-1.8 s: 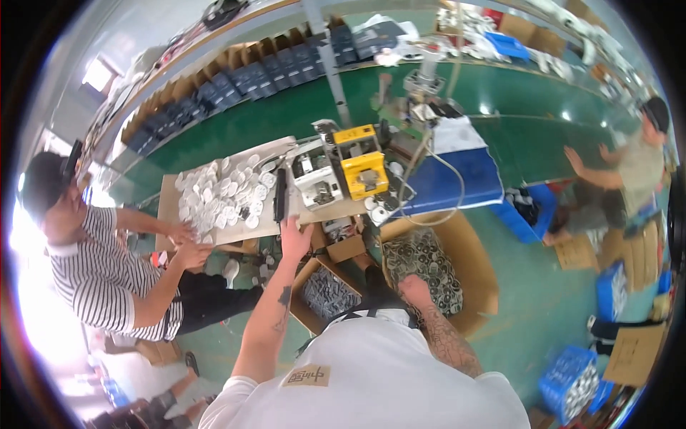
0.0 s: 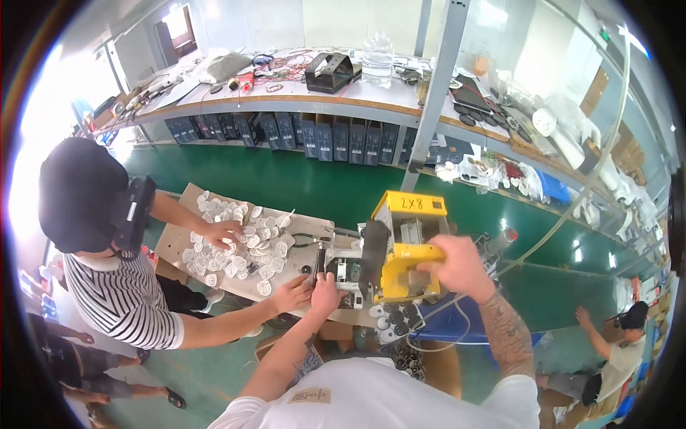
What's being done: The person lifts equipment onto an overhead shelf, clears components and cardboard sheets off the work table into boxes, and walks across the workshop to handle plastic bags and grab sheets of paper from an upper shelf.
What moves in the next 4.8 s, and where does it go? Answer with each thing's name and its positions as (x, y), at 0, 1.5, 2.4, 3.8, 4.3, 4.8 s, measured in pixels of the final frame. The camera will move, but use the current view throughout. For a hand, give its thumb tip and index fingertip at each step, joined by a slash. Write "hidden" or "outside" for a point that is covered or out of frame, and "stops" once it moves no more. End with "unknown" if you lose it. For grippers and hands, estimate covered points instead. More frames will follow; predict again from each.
yellow tape dispenser: (409, 245) (277, 50) (292, 48) hidden (273, 50) (273, 50)
white tape dispenser: (348, 273) (348, 273) (348, 273) (340, 276) (341, 274) (294, 212)
left hand: (345, 293)/(331, 280) (348, 294)/(335, 283) (346, 298)/(334, 285) (303, 369)/(300, 369) (324, 339)/(322, 340) (332, 322)/(333, 321)
right hand: (421, 269)/(431, 251) (279, 30)/(292, 26) (294, 32)/(304, 25) (344, 293)/(350, 283) (344, 280)/(347, 269) (302, 218)/(294, 193)

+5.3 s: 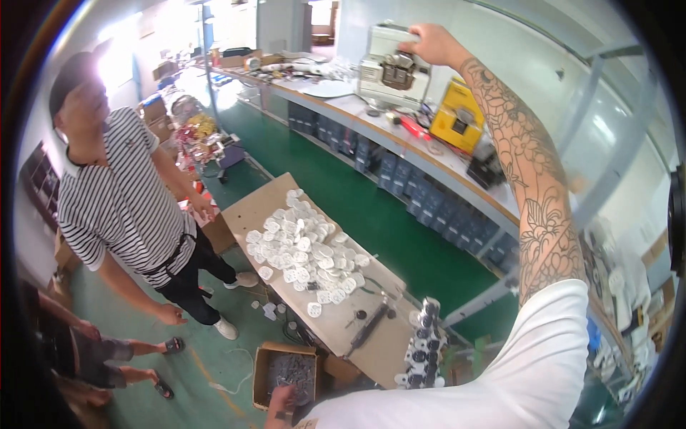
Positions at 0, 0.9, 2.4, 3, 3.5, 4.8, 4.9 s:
white tape dispenser: (394, 70) (421, 92) hidden hidden hidden (444, 111) (444, 111)
long sheet with black and white discs: (424, 345) (424, 345) (424, 345) (425, 358) (399, 353) (461, 308) (497, 283)
left hand: (296, 385)/(296, 387) outside (262, 401)/(263, 401) (262, 415)/(262, 417) (310, 395)/(310, 396) (344, 404)/(345, 383) (338, 403)/(337, 386)
right hand: (405, 49)/(419, 36) (421, 70)/(429, 62) (356, 413)/(359, 415) (400, 401)/(395, 403) (375, 399)/(373, 399) (462, 363)/(469, 345) (508, 336)/(517, 312)

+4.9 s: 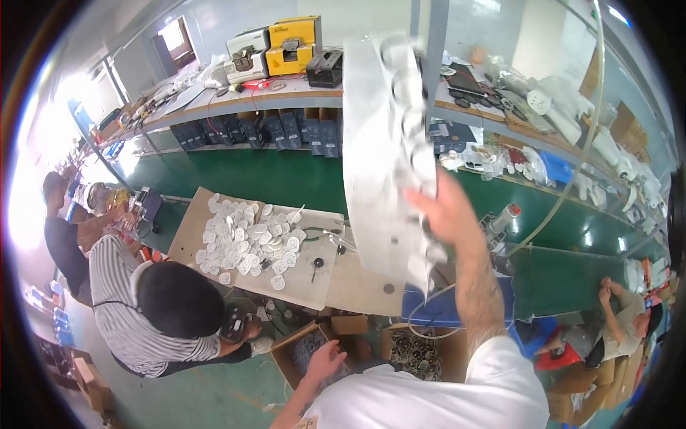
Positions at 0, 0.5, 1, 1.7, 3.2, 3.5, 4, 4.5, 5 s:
long sheet with black and white discs: (390, 161) (527, 92) (468, 100) (488, 127) stops
small cardboard box of mixed parts: (346, 322) (346, 322) (346, 322) (346, 322) (346, 322) (346, 322) (346, 322) (346, 322) (346, 291)
bunch of black and white discs: (389, 258) (389, 258) (389, 258) (389, 258) (380, 265) (390, 276) (382, 276) (395, 271) (395, 271)
left hand: (345, 355)/(336, 341) (329, 371)/(321, 368) (326, 366)/(321, 367) (318, 373)/(316, 375) (320, 389)/(316, 391) (326, 385)/(321, 387) (337, 386)/(333, 388) (363, 413)/(353, 413) (355, 415)/(348, 413)
right hand: (407, 190)/(404, 165) (544, 67)/(545, 43) (453, 39)/(462, 38) (375, 290)/(384, 271) (370, 273)/(369, 257) (377, 261)/(379, 242) (369, 280)/(370, 269) (358, 348)/(367, 355) (358, 316)/(357, 317)

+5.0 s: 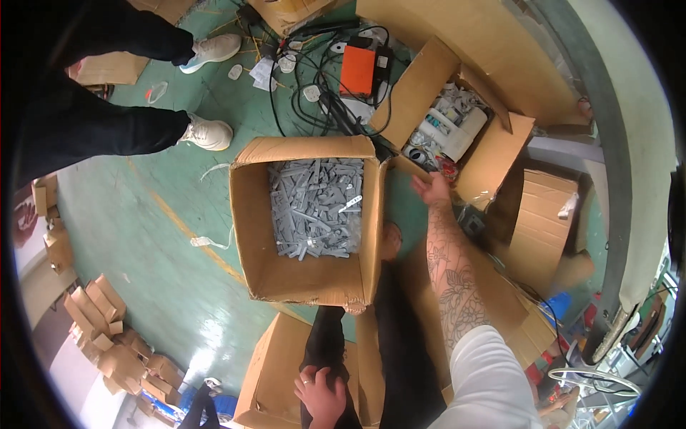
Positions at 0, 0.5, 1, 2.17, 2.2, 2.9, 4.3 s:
small cardboard box of mixed parts: (450, 123) (407, 204) (480, 282) (456, 311) (455, 312) (453, 325) (431, 296)
left hand: (338, 382)/(328, 371) (332, 371)/(322, 363) (434, 248)/(373, 212) (384, 326)/(373, 293) (389, 326)/(378, 293) (369, 362)/(347, 326) (349, 334)/(331, 310)
right hand: (430, 172)/(424, 169) (426, 225)/(424, 222) (454, 327)/(451, 323) (522, 402)/(576, 348) (522, 410)/(576, 356) (653, 143)/(656, 123) (654, 203)/(659, 187)

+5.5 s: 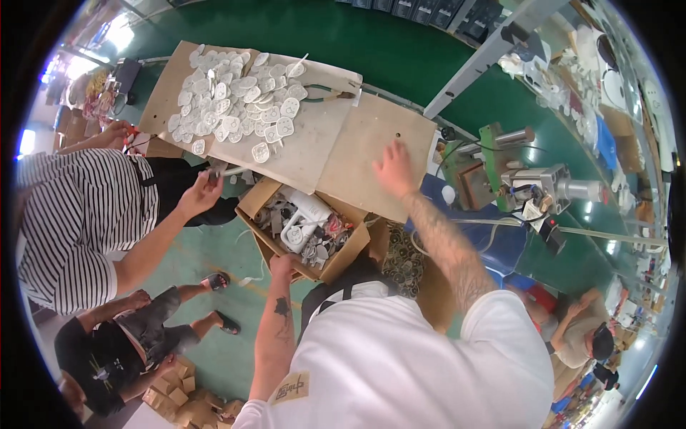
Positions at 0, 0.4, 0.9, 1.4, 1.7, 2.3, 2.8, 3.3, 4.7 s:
small cardboard box of mixed parts: (303, 227) (299, 232) (300, 234) (292, 234) (298, 229) (293, 231) (293, 231) (289, 227) (314, 236)
left hand: (291, 255)/(288, 252) (294, 258)/(290, 255) (290, 262)/(286, 260) (287, 260)/(284, 257) (288, 258)/(284, 256) (287, 260)/(285, 258) (284, 258)/(280, 256) (283, 254)/(280, 253) (309, 263)/(306, 259)
right hand: (376, 164)/(387, 147) (337, 222)/(338, 206) (313, 148)/(316, 131) (296, 220)/(292, 209) (307, 157)/(309, 142) (284, 174)/(281, 162) (292, 210)/(287, 204) (291, 228)/(286, 212) (340, 234)/(340, 216)

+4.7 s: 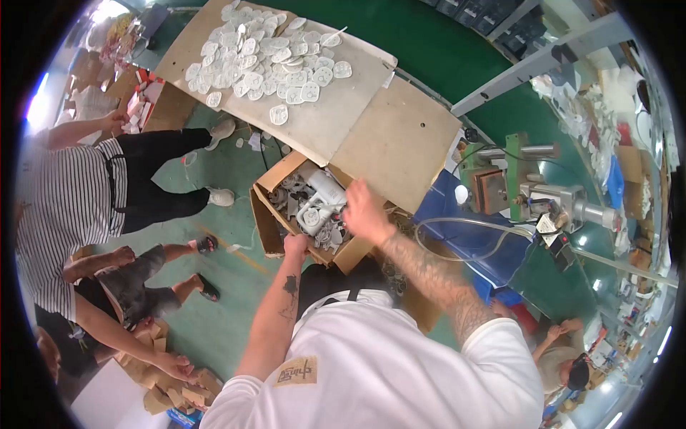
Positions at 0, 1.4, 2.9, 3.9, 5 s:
small cardboard box of mixed parts: (315, 210) (363, 145) (333, 182) stops
left hand: (305, 237)/(303, 232) (333, 231)/(329, 227) (295, 281)/(294, 275) (281, 288)/(280, 283) (293, 228)/(284, 221)
right hand: (346, 212)/(350, 193) (383, 175)/(378, 177) (346, 253)/(345, 252) (356, 239)/(357, 237) (329, 41)/(332, 43)

